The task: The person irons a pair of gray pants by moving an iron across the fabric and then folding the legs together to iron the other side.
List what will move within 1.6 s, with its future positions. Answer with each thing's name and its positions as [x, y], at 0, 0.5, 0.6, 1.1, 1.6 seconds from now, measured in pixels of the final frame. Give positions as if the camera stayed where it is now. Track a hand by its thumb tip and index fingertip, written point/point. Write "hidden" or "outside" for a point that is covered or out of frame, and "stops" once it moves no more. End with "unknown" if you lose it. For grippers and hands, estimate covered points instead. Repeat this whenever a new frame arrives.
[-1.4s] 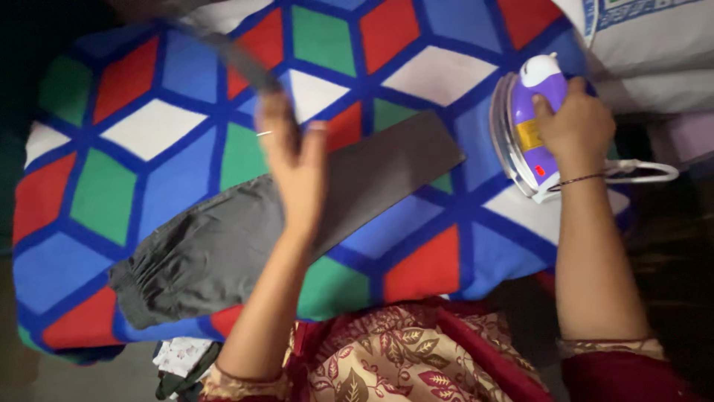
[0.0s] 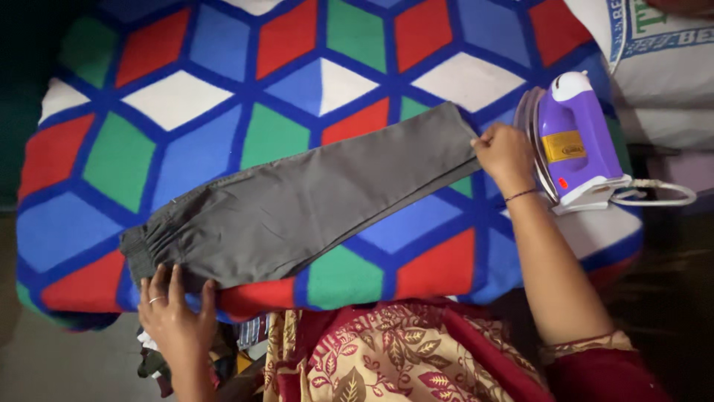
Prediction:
gray pants: [307, 207] [298, 211] [297, 212] [272, 223] [217, 242]
left hand: [208, 283]/[176, 266] [204, 283]/[174, 268] [196, 283]/[166, 270] [169, 279]/[152, 257] [125, 280]/[146, 257]
right hand: [473, 141]/[485, 141] [467, 152]/[488, 148] [461, 155]/[487, 148] [385, 127]/[401, 99] [205, 305]/[179, 264]

